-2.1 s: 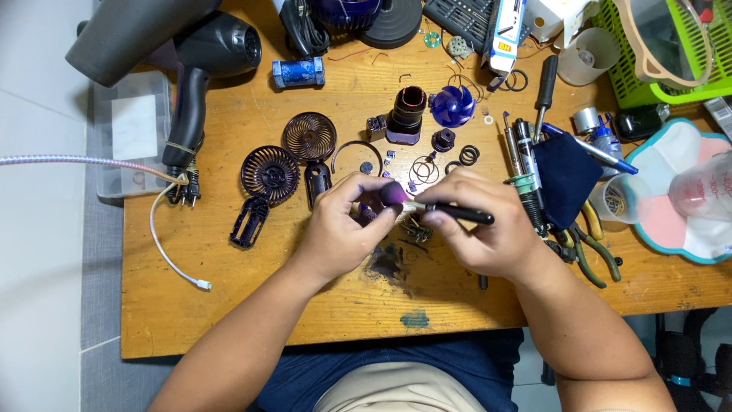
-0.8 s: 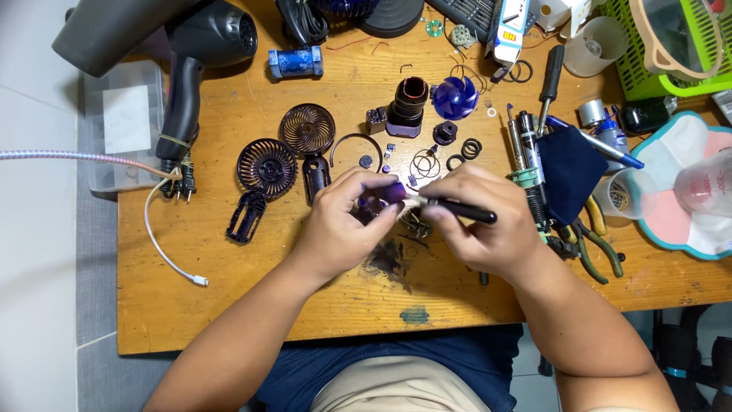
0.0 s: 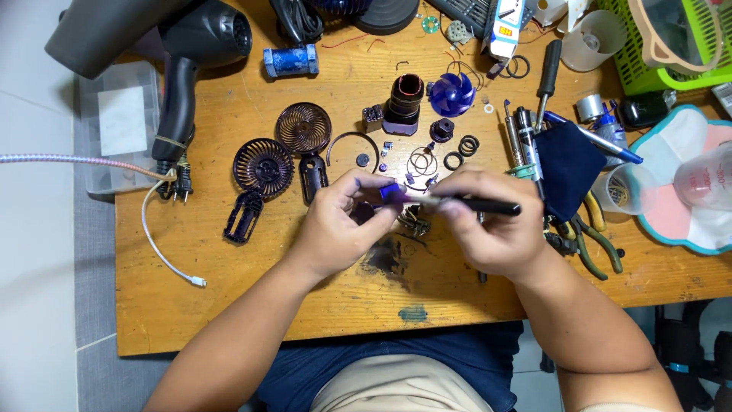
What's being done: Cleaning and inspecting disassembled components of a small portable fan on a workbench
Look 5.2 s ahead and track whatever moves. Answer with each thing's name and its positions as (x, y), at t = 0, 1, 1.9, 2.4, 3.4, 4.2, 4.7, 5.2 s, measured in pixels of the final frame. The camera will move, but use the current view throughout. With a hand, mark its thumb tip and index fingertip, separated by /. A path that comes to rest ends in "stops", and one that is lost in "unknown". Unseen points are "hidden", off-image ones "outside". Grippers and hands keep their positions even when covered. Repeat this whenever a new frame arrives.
makeup brush with purple bristles: (457, 203) (495, 179) (361, 370) (440, 299) (448, 216) (450, 203) (432, 221) (436, 212)
small blue motor casing: (391, 195) (406, 210) (462, 266) (374, 180) (379, 177) (367, 173) (376, 177) (383, 185)
left hand: (392, 210)/(392, 184) (403, 222)/(422, 215) (458, 249)/(479, 284) (358, 166)/(389, 176) (379, 191)/(393, 164) (366, 182)/(377, 166) (368, 178)/(382, 173) (377, 186)/(387, 179)
right hand: (442, 203)/(431, 199) (495, 174)/(478, 168) (358, 411)/(347, 375) (429, 331)/(418, 291) (435, 212)/(426, 206) (440, 205)/(428, 191) (415, 234)/(412, 211) (421, 218)/(419, 195)

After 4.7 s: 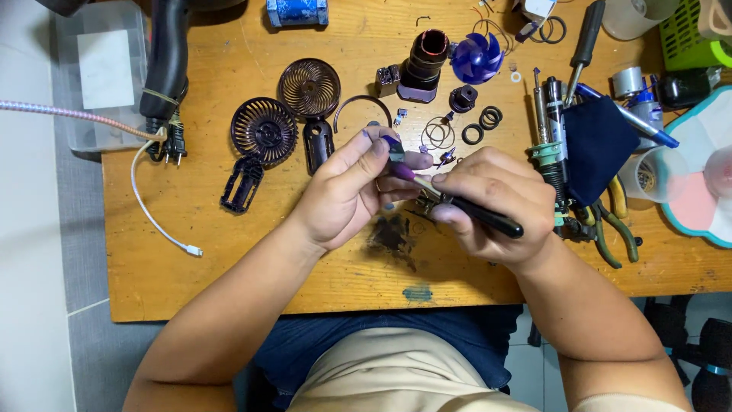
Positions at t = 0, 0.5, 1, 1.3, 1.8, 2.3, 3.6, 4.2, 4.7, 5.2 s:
makeup brush with purple bristles: (455, 199) (474, 186) (466, 194) (456, 183) (472, 147) (450, 151) (455, 158) (481, 185) (500, 220) (500, 220)
small blue motor casing: (391, 147) (398, 155) (400, 162) (388, 145) (385, 170) (388, 226) (390, 232) stops
small motor rotor with shaft: (447, 158) (447, 158) (447, 158) (447, 158) (447, 158) hidden (421, 162) (411, 153) stops
left hand: (382, 146)/(397, 142) (392, 157)/(402, 149) (396, 163)/(406, 155) (385, 148)/(392, 142) (409, 173)/(393, 165) (382, 239)/(380, 234) (405, 172)/(406, 170) (401, 160)/(397, 166) stops
right hand: (436, 212)/(432, 186) (443, 195)/(441, 169) (432, 211)/(428, 193) (450, 226)/(436, 214) (473, 170)/(500, 169) (457, 167)/(441, 142) (449, 174)/(447, 125) (472, 200)/(491, 192) (535, 142)/(549, 143) (546, 106)/(581, 93)

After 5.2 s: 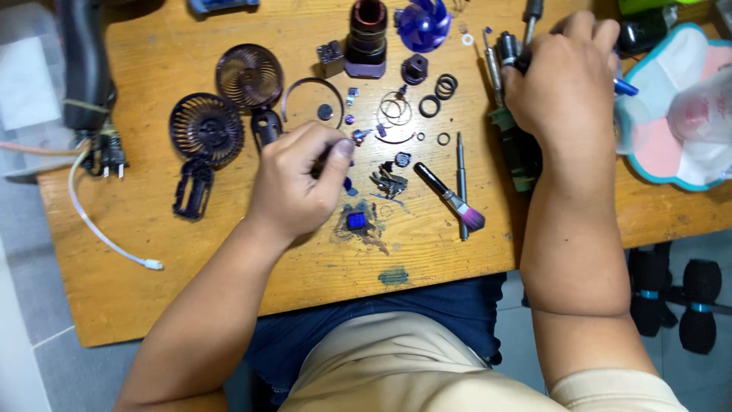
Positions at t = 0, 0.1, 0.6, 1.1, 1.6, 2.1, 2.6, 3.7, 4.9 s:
small motor rotor with shaft: (359, 136) (360, 139) (358, 138) (349, 133) (342, 128) (343, 125) (349, 129) (350, 135) (350, 128)
black and grey marker pen: (509, 55) (509, 54) (557, 18) (401, 109) (394, 163) (434, 167) (447, 183) (440, 42) (379, 122)
black marker cap: (507, 45) (507, 42) outside (396, 98) (422, 136) (405, 162) (421, 185) (404, 164) (404, 164)
left hand: (345, 145)/(346, 154) (348, 148)/(348, 155) (344, 148)/(346, 149) (333, 139)/(344, 148) (327, 135)/(336, 148) (327, 135)/(335, 146) (333, 135)/(341, 147) (337, 147)/(343, 153) (328, 132)/(337, 134)
right hand: (502, 69)/(537, 52) (500, 71)/(538, 54) (584, 7)/outside (422, 113)/(402, 109) (430, 147)/(406, 114) (423, 174)/(425, 161) (433, 200)/(435, 187) (451, 101)/(428, 93) (439, 104)/(408, 57)

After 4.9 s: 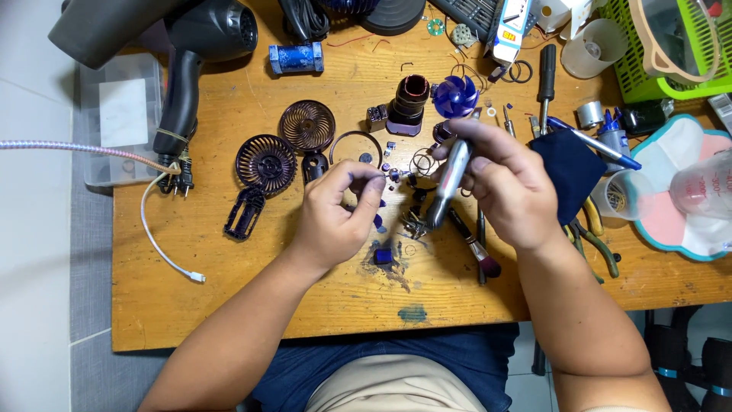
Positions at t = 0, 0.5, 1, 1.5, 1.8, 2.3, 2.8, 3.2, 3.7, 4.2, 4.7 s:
black and grey marker pen: (453, 174) (532, 134) (512, 184) (489, 206) (483, 206) (485, 213) (478, 217) (480, 217) (480, 217) stops
left hand: (375, 177)/(382, 179) (372, 172)/(378, 175) (381, 186)/(382, 184) (385, 192)/(384, 191) (388, 192)/(385, 192) (388, 191)/(385, 193) (387, 191)/(386, 193) (388, 191)/(387, 192) (387, 189)/(384, 193) (385, 188)/(384, 189) (389, 192)/(384, 195)
right hand: (470, 164)/(446, 125) (503, 146)/(475, 131) (459, 185)/(468, 162) (434, 209)/(447, 182) (427, 211)/(439, 182) (433, 213)/(441, 187) (424, 220)/(434, 195) (425, 214)/(435, 187) (426, 214)/(436, 189) (424, 219)/(434, 193) (422, 219)/(431, 194)

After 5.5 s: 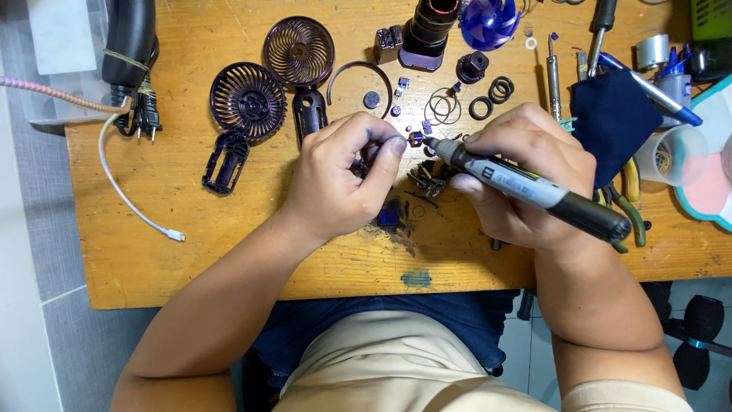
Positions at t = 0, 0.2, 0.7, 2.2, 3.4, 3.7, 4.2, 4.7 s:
black and grey marker pen: (526, 189) (523, 194) (516, 194) (500, 196) (527, 193) (521, 197) (508, 198) (509, 193)
right hand: (456, 179)/(471, 145) (453, 180)/(468, 151) (446, 183)/(462, 154) (434, 190)/(446, 159) (455, 183)/(471, 149) (449, 188)/(466, 154) (437, 192)/(453, 161) (439, 184)/(454, 154)

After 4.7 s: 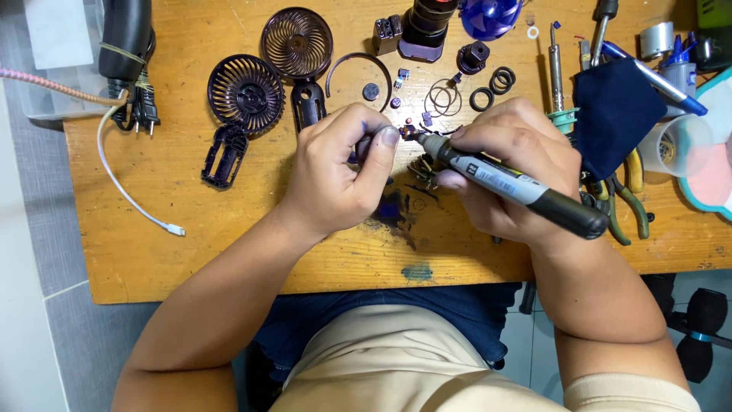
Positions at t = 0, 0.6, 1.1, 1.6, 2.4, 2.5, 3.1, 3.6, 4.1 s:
black and grey marker pen: (510, 184) (507, 192) (506, 193) (508, 196) (506, 194) (520, 193) (528, 188) (514, 193) (522, 194)
right hand: (438, 175)/(454, 144) (436, 183)/(455, 147) (435, 183)/(453, 151) (435, 184)/(455, 151) (433, 189)/(450, 155) (441, 182)/(462, 149) (456, 175)/(476, 138) (439, 184)/(457, 152) (449, 183)/(468, 146)

